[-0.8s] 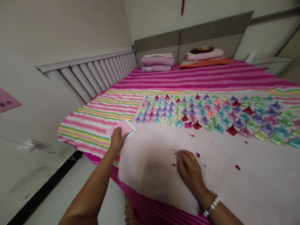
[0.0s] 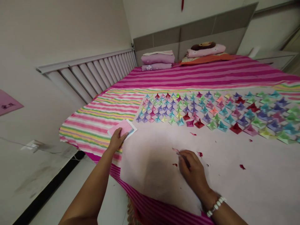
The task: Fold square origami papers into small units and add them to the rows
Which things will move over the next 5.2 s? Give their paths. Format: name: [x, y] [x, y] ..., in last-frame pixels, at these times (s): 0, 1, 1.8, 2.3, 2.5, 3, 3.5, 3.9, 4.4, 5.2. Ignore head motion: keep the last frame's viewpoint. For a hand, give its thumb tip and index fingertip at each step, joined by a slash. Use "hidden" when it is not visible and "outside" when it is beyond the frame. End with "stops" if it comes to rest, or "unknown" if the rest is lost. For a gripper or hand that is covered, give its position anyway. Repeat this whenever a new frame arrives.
pink square origami paper: [120, 128] [119, 129] [131, 124] [179, 150] [188, 156] [190, 172] [194, 158] [192, 158] [178, 154] [180, 156]
left hand: [127, 132]/[123, 128] [123, 129]/[123, 128] [121, 128]/[123, 129] [173, 145]/[171, 151] [181, 151]/[180, 156] [189, 170]/[187, 164] unknown
right hand: [181, 157]/[179, 154] [182, 157]/[179, 154] [182, 156]/[180, 154] [184, 162]/[194, 136] [188, 161]/[184, 149] [191, 160]/[191, 161] [199, 156]/[200, 153] [196, 156]/[197, 156] [201, 162]/[196, 165] [193, 170]/[194, 174]

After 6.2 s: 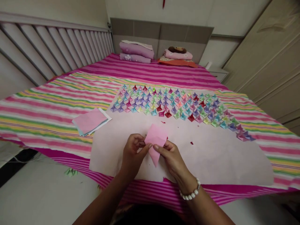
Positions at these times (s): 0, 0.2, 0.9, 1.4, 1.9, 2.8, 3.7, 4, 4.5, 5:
pink square origami paper: [156, 141] [157, 144] [160, 153] [161, 152] [158, 147] [154, 152] [155, 149] [152, 151] [153, 152] [156, 152]
left hand: [152, 145]/[144, 140] [152, 147]/[150, 141] [155, 148]/[153, 150] [155, 149]/[150, 156] [151, 147]/[147, 154] [150, 148]/[149, 155] [151, 144]/[154, 145] [154, 149]/[154, 143] [150, 151]/[154, 143] [155, 157]/[156, 146]
right hand: [155, 145]/[153, 143] [156, 144]/[155, 140] [156, 146]/[158, 138] [168, 133]/[166, 136] [153, 146]/[158, 153] [157, 141]/[156, 147] [157, 146]/[157, 151] [155, 148]/[149, 145] [159, 150]/[153, 145] [160, 146]/[157, 144]

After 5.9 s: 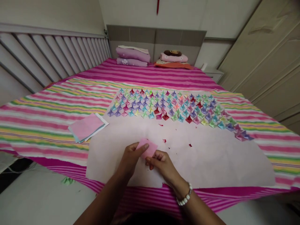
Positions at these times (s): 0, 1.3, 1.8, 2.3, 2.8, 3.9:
left hand: [149, 145]/[148, 153] [151, 151]/[155, 154] [152, 154]/[150, 161] [151, 153]/[153, 152] stops
right hand: [146, 157]/[149, 162] [156, 150]/[157, 152] [158, 152]/[160, 142] [158, 152]/[158, 148] [158, 157]/[153, 157] [153, 152]/[157, 153]

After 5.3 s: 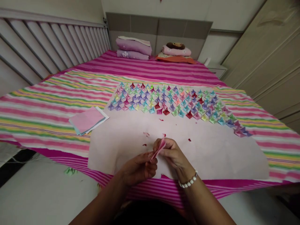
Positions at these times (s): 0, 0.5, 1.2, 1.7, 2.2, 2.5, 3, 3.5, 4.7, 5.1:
pink square origami paper: [158, 150] [153, 145] [152, 149] [154, 153] [152, 150] [151, 151] [149, 146] [154, 146] [156, 154] [157, 154]
left hand: [153, 156]/[154, 156] [151, 147]/[152, 140] [152, 148]/[154, 149] [150, 149]/[152, 152] [155, 151]/[152, 143] [151, 144]/[152, 150] [153, 145]/[153, 141] [151, 149]/[150, 153] [152, 155]/[147, 160] [152, 156]/[149, 161]
right hand: [158, 151]/[157, 147] [155, 147]/[158, 148] [155, 149]/[156, 149] [160, 154]/[157, 149] [153, 149]/[156, 152] [154, 148]/[158, 150] [157, 143]/[157, 144] [162, 143]/[160, 147] [159, 145]/[159, 151] [158, 146]/[159, 152]

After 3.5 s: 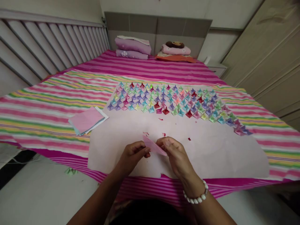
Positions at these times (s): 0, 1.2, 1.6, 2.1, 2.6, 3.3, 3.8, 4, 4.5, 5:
pink square origami paper: [154, 146] [155, 153] [157, 154] [156, 153] [156, 155] [152, 147] [153, 149] [152, 149] [151, 149] [152, 145]
left hand: [150, 148]/[149, 153] [151, 154]/[147, 159] [151, 155]/[148, 161] [151, 154]/[148, 159] [150, 152]/[149, 158] [159, 156]/[149, 148] [156, 156]/[150, 151] [157, 159]/[151, 150] [156, 155]/[151, 150] [155, 155]/[149, 147]
right hand: [161, 142]/[159, 146] [158, 145]/[158, 150] [157, 146]/[158, 151] [157, 147]/[156, 149] [157, 151]/[156, 148] [156, 146]/[157, 136] [156, 147]/[153, 134] [156, 147]/[153, 134] [152, 152]/[153, 133] [155, 152]/[151, 135]

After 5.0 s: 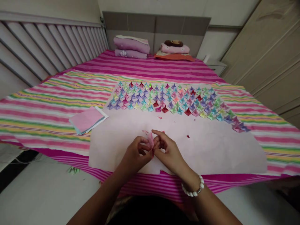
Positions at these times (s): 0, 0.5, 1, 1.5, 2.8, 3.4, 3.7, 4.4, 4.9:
left hand: [154, 151]/[148, 144] [150, 152]/[149, 143] [150, 148]/[149, 132] [149, 148]/[151, 131] [146, 144]/[150, 137] [146, 143]/[147, 136] [145, 144]/[148, 140] [146, 145]/[148, 131] [147, 150]/[150, 134]
right hand: [154, 149]/[150, 132] [153, 147]/[151, 133] [151, 147]/[149, 134] [150, 141]/[150, 139] [156, 140]/[153, 135] [154, 142]/[152, 138] [155, 141]/[152, 138] [149, 142]/[151, 132] [150, 148]/[147, 139]

